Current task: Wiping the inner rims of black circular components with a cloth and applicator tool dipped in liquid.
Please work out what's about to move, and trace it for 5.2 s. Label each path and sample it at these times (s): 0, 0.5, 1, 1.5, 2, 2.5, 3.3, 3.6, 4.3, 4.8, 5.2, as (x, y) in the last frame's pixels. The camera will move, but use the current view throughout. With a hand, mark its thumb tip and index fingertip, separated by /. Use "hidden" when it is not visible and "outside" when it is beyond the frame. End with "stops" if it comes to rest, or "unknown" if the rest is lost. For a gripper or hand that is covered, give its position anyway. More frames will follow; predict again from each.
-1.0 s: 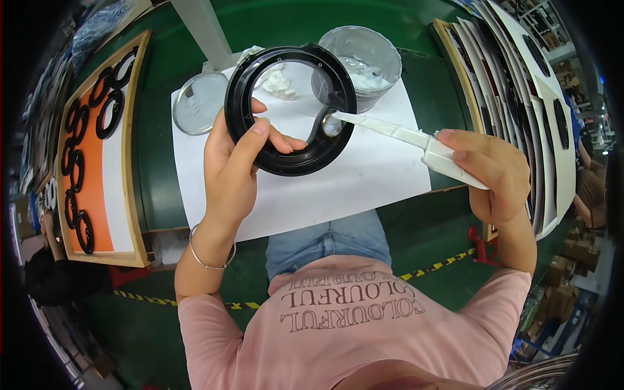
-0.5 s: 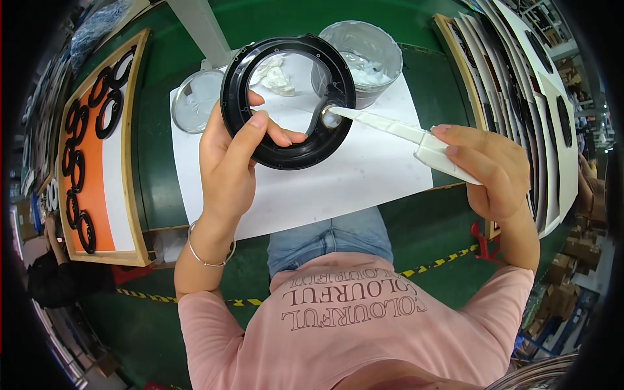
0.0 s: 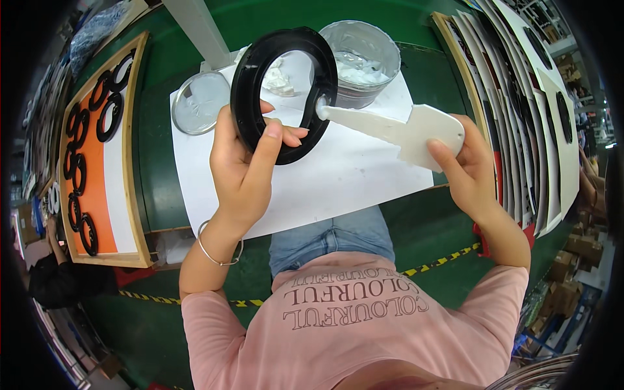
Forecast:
black plastic ring component: (285, 96) (275, 97) (260, 99) (281, 96) (287, 94) (284, 91) (279, 91) (248, 100) (246, 107) stops
white plastic applicator spatula: (402, 133) (414, 101) (449, 120) (414, 127) (410, 122) (404, 134) (387, 121) (397, 67) (428, 107) (426, 110) (420, 74)
left hand: (275, 125)/(270, 108) (252, 114)/(255, 100) (232, 115)/(234, 99) (270, 127)/(262, 107) (279, 126)/(273, 106) (273, 121)/(267, 102) (271, 121)/(263, 101) (222, 122)/(222, 106) (211, 133)/(210, 112) (217, 132)/(217, 114) (216, 135)/(217, 118)
right hand: (434, 146)/(432, 126) (442, 114)/(435, 93) (472, 154)/(464, 138) (447, 146)/(448, 120) (446, 138)/(448, 114) (445, 149)/(433, 137) (419, 129)/(413, 109) (429, 101)/(425, 79) (458, 129)/(452, 111) (451, 133)/(450, 119) (445, 105)/(433, 87)

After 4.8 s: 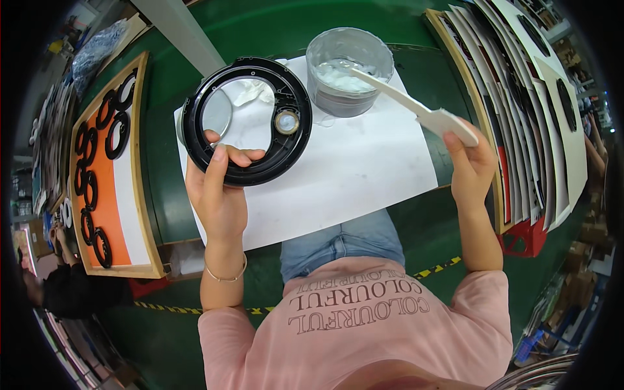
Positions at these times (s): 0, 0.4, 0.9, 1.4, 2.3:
black plastic ring component: (247, 121) (245, 125) (254, 119) (271, 120) (271, 116)
white plastic applicator spatula: (421, 111) (412, 76) (456, 96) (407, 152) (390, 164)
left hand: (217, 149)/(216, 132) (217, 153)/(217, 136) (224, 147)/(225, 128) (241, 143)/(241, 124) (251, 140)/(246, 123)
right hand: (449, 133)/(446, 118) (441, 105)/(426, 88) (482, 134)/(469, 119) (438, 184)/(440, 165) (425, 188)/(423, 178)

